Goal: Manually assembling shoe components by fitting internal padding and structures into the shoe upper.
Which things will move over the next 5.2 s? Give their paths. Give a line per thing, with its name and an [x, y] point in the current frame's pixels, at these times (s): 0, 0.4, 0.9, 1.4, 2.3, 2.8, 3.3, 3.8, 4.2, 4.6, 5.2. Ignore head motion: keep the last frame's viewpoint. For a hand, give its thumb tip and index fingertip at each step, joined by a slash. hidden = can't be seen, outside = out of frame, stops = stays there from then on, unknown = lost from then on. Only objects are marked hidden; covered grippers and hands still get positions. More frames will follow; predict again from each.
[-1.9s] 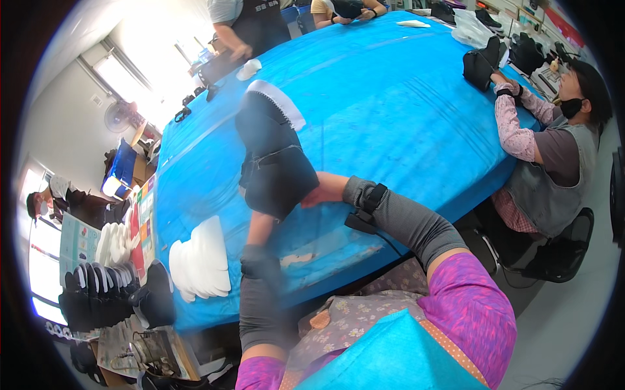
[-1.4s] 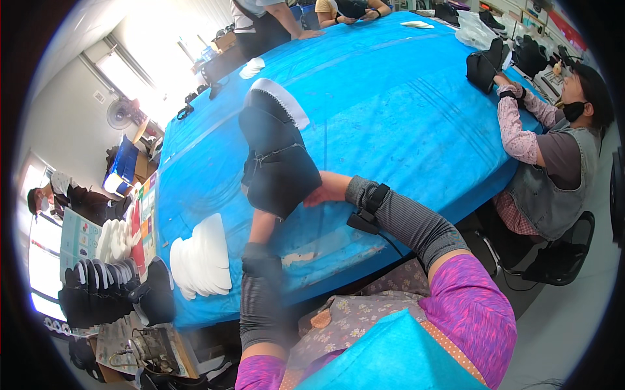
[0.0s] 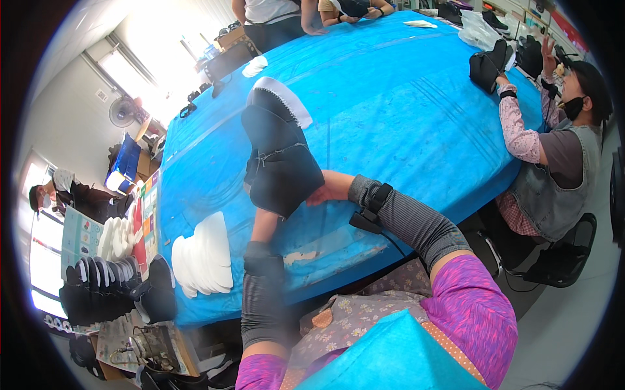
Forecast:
black shoe upper with white trim: [278, 148] [278, 149] [278, 149] [279, 150] [296, 180] [302, 180] [291, 182] [299, 187] [308, 195] [311, 195] [324, 186]
left hand: [283, 193]/[286, 194] [281, 193]/[283, 195] [284, 195]/[280, 184] [283, 195]/[279, 184] [282, 207]/[280, 191] unknown
right hand: [306, 181]/[302, 192] [306, 182]/[302, 192] [306, 181]/[298, 189] [306, 181]/[302, 192] [300, 191]/[295, 192] [305, 192]/[300, 195] [304, 194]/[301, 198] [306, 196]/[299, 196] [308, 195]/[300, 194] [311, 196]/[304, 195] [316, 192]/[309, 192]

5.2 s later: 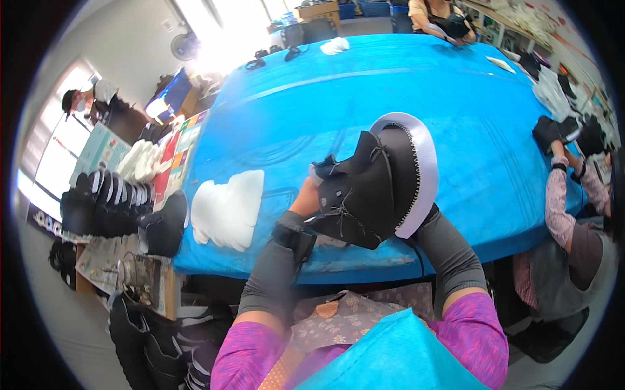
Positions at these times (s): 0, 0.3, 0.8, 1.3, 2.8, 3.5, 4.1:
black shoe upper with white trim: [373, 183] [369, 183] [370, 183] [373, 186] [362, 211] [348, 216] [344, 218]
left hand: [337, 185]/[339, 168] [332, 184]/[335, 171] [331, 183]/[333, 168] [338, 186]/[340, 168] [334, 186]/[335, 171] [335, 191]/[337, 183] [337, 197]/[338, 187]

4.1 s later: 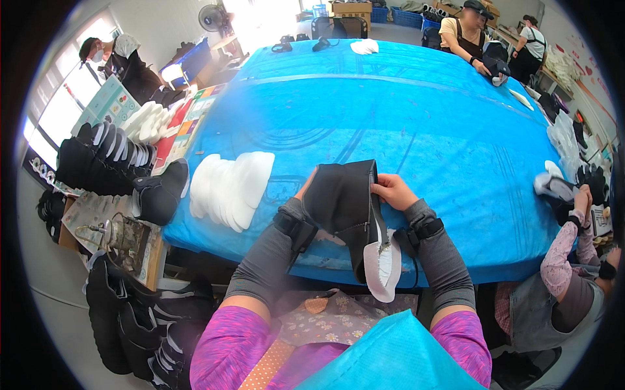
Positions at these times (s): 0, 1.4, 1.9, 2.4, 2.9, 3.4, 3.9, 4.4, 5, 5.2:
black shoe upper with white trim: [350, 216] [339, 218] [367, 210] [380, 208] [375, 219] stops
left hand: [348, 195]/[350, 184] [351, 176]/[352, 164] [345, 180]/[350, 165] [351, 183]/[356, 166] [351, 185]/[358, 176] stops
right hand: [368, 186]/[364, 186] [375, 187]/[362, 181] [375, 175]/[369, 171] [371, 188]/[364, 184] [375, 186]/[366, 183] [373, 191]/[365, 186] [374, 191]/[366, 187] [376, 189]/[368, 183] [372, 188]/[363, 183] [372, 191]/[364, 187]

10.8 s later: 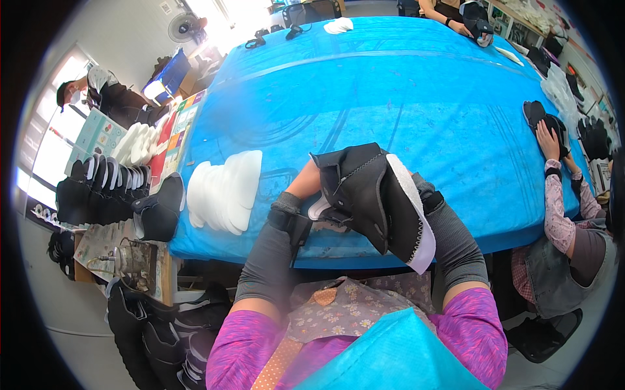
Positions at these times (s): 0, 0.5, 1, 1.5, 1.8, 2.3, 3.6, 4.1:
black shoe upper with white trim: [372, 199] [372, 198] [373, 198] [369, 198] [348, 194] [341, 189] [343, 189] [348, 193]

